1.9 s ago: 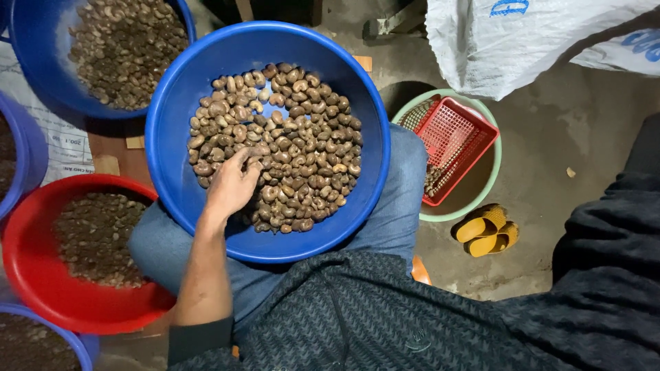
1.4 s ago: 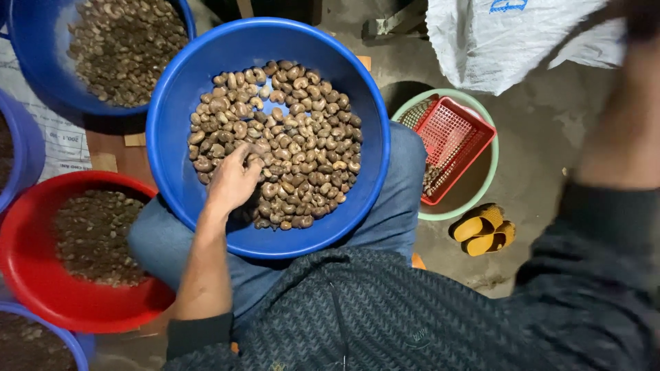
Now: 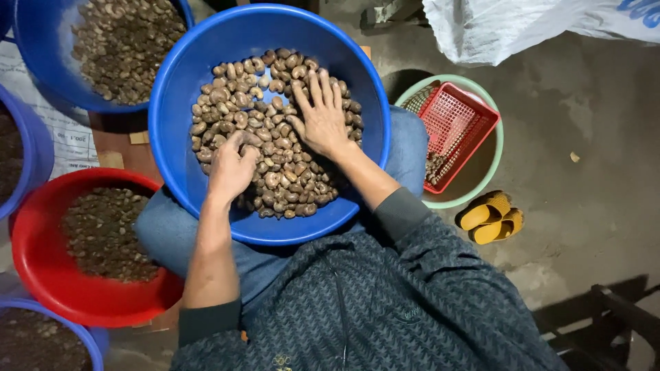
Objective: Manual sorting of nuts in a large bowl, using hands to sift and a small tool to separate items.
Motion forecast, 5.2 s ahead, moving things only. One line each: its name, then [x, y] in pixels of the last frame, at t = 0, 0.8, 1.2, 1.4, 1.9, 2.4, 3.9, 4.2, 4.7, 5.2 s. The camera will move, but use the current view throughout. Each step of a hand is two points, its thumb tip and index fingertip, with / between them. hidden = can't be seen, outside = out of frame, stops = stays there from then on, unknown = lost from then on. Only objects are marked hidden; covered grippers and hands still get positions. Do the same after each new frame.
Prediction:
left hand: [249, 154]/[257, 144] [249, 152]/[259, 148] [253, 154]/[264, 154] [255, 154]/[263, 150] [262, 151]/[256, 137] [254, 151]/[249, 137] [255, 153]/[252, 133] [254, 154]/[250, 133] [275, 164]/[255, 143] [264, 155]/[250, 151]
right hand: [291, 116]/[296, 83] [302, 145]/[299, 110] [298, 171]/[291, 148] [306, 173]/[298, 154] [320, 132]/[331, 98] [266, 166]/[271, 129] [367, 107]/[358, 94] [343, 114]/[342, 119] [304, 158]/[313, 144] [292, 141]/[299, 123]

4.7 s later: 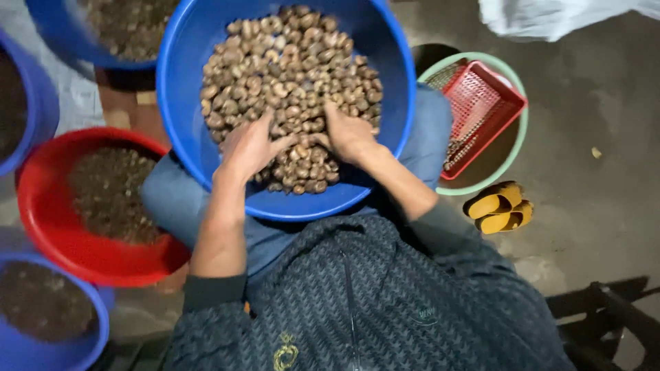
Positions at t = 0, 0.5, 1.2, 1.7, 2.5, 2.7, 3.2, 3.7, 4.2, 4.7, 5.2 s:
pile of brown cashew nuts: [291, 98] [292, 102] [307, 99] [299, 100] [301, 106] [302, 106] [301, 113] [301, 111] [297, 99] stops
left hand: [291, 140]/[271, 115] [280, 129]/[265, 124] [294, 134]/[291, 126] [287, 144]/[277, 134] [302, 148]/[301, 138] [354, 125]/[357, 96] [321, 94]/[316, 61] [285, 144]/[280, 112] [308, 124]/[307, 124] [306, 125]/[303, 123] [306, 125]/[308, 118]
right hand: [320, 135]/[331, 121] [310, 117]/[318, 97] [366, 95]/[349, 109] [469, 119]/[463, 122] [467, 126]/[481, 124] [464, 106]/[476, 98] [449, 108]/[448, 98] [450, 103]/[446, 94] stops

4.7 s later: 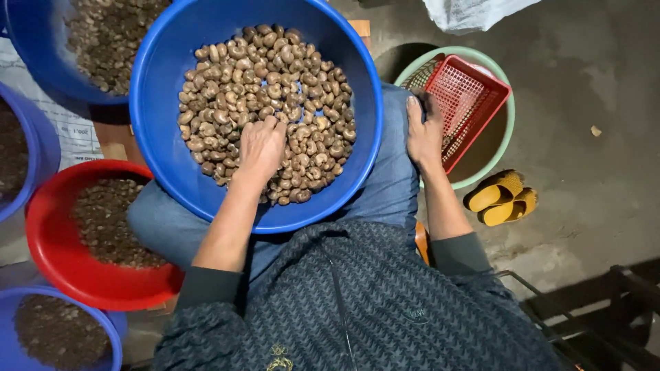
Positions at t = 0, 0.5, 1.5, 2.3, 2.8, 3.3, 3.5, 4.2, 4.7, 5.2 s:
pile of brown cashew nuts: [267, 113] [267, 112] [268, 114] [265, 112] [264, 113] [269, 129] [271, 135] [275, 132] [265, 132] [269, 130]
left hand: [283, 136]/[280, 134] [282, 136]/[283, 130] [282, 141]/[279, 135] [185, 128]/[193, 122] [194, 137]/[200, 129] [203, 132]/[212, 124] [215, 134]/[218, 126] [224, 128]/[227, 127] [250, 150]/[247, 136] [251, 155]/[251, 138]
right hand: [412, 98]/[411, 92] [412, 99]/[411, 92] [413, 100]/[413, 92] [272, 178]/[257, 153] [263, 171]/[234, 147] unknown

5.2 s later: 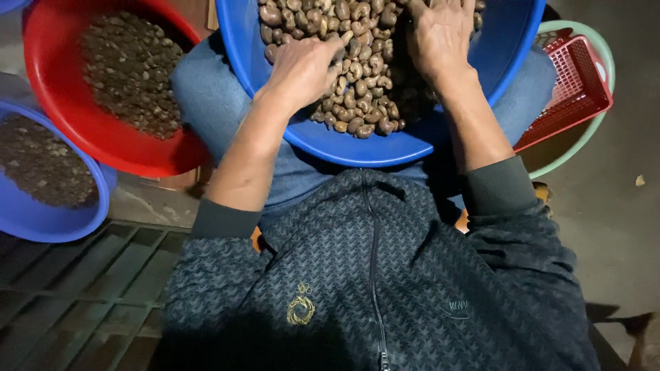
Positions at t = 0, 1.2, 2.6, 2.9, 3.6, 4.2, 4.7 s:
pile of brown cashew nuts: [363, 46] [367, 15] [363, 54] [361, 61] [357, 56] [363, 53] [371, 58]
left hand: [330, 68]/[338, 48] [339, 88]/[347, 73] [398, 105]/[428, 75] [345, 61]/[369, 27] [402, 103]/[400, 98] [432, 111]/[431, 97] [399, 73]/[413, 59]
right hand: [413, 19]/outside [422, 38]/[416, 24] [532, 130]/[525, 127] [505, 130]/[509, 131] [512, 131]/[506, 127] [559, 116]/[554, 116] [595, 104]/[580, 102]

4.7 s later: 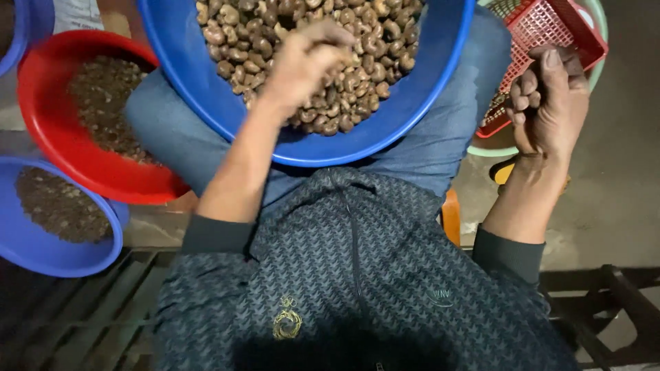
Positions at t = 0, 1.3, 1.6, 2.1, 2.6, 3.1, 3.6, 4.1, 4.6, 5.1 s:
pile of brown cashew nuts: [309, 46] [309, 43] [317, 40] [315, 45] [311, 44] [312, 42] [309, 38] [312, 32] [310, 28] [307, 25]
left hand: [342, 56]/[354, 39] [272, 79]/[274, 79] [273, 86]/[273, 80] [275, 76]/[275, 74] [281, 74]/[282, 55] [278, 73]/[284, 60] [227, 17]/[221, 17] [242, 38]/[238, 28] [252, 43]/[248, 21] [256, 47]/[250, 18]
right hand: [557, 52]/[543, 53] [328, 108]/[328, 90] [323, 113]/[326, 104] [390, 66]/[392, 50] [364, 74]/[366, 68] [353, 84]/[360, 83] [352, 89]/[347, 79] [349, 89]/[350, 86] [346, 88]/[349, 87] [355, 67]/[343, 63]

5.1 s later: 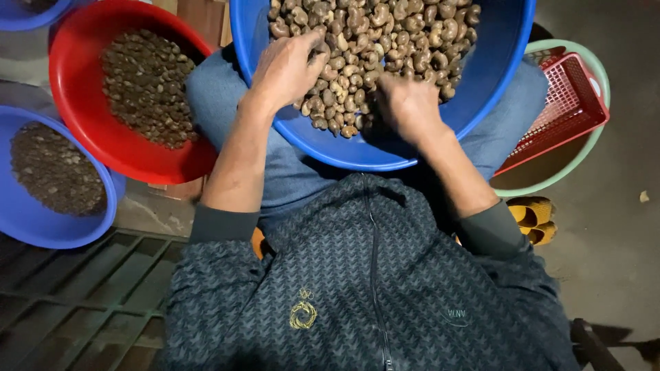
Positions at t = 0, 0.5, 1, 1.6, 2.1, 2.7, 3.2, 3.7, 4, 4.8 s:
pile of brown cashew nuts: [371, 47] [367, 48] [365, 45] [377, 29] [387, 23] [395, 34] [395, 34] [395, 34] [395, 34] [359, 32]
left hand: [319, 57]/[319, 31] [319, 59]/[320, 33] [318, 61]/[318, 36] [325, 63]/[320, 53] [323, 52]/[331, 58] [356, 65]/[353, 59] [357, 62]/[363, 58] [326, 85]/[331, 76] [322, 82]/[323, 71] [307, 46]/[307, 33]
right hand: [399, 93]/[389, 87] [416, 62]/[421, 62] [403, 54]/[412, 46] [391, 50]/[399, 54] [347, 79]/[336, 80] [362, 47]/[337, 65] [439, 44]/[414, 58] [517, 139]/[515, 140] [538, 137]/[537, 138] [311, 52]/outside

